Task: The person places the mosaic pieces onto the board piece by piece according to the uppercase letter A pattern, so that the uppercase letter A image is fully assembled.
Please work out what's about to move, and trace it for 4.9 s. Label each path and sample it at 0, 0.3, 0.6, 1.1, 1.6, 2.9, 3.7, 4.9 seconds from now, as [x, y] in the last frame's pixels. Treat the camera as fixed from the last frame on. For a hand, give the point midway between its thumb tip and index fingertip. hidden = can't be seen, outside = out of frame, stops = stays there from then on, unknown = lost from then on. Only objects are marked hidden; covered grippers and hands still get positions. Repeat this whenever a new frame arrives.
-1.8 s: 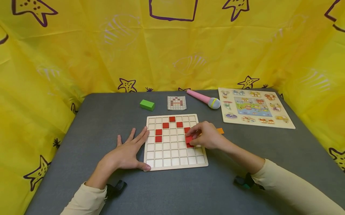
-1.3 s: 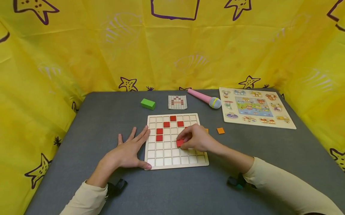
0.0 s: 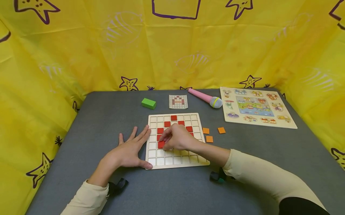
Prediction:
orange square mosaic tile: [206, 131] [206, 131] [206, 131] [206, 131] [206, 131] [206, 130] [205, 129] [198, 128]
right hand: [160, 148] [158, 147] [158, 147] [159, 147] [168, 142] [204, 131] [206, 130] [198, 129]

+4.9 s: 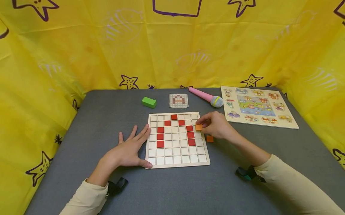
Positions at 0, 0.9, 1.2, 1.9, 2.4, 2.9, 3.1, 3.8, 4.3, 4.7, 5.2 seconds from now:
orange square mosaic tile: [199, 127] [181, 133] [176, 135] [169, 136] stops
right hand: [198, 128] [180, 135] [176, 136] [168, 138] [167, 138] [167, 139] [167, 139] [173, 135] [191, 134] [202, 135] [206, 137]

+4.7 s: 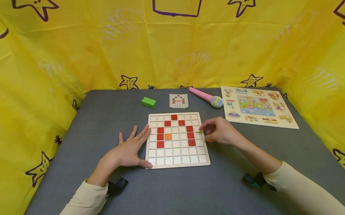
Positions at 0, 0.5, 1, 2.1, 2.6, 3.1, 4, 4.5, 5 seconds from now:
orange square mosaic tile: [210, 141] [210, 141] [210, 139] [209, 136] [206, 135] [201, 134] [187, 135] [179, 136] [176, 136]
right hand: [202, 135] [206, 138] [208, 140] [208, 137] [205, 136] [199, 135] [185, 136] [179, 138] [175, 139]

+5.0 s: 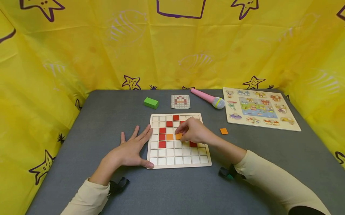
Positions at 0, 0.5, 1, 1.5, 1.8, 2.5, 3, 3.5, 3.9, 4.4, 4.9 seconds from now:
right hand: [177, 139] [176, 139] [176, 139] [175, 139] [176, 137] [189, 133] [204, 131] [217, 129] [222, 130] stops

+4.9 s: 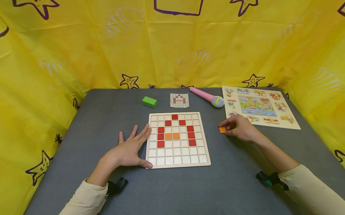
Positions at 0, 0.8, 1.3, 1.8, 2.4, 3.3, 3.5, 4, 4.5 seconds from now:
orange square mosaic tile: [222, 130] [220, 129] [214, 128] [206, 128] [196, 131] [186, 135] [185, 135] stops
right hand: [221, 131] [219, 130] [213, 129] [204, 130] [193, 133] [184, 137] stops

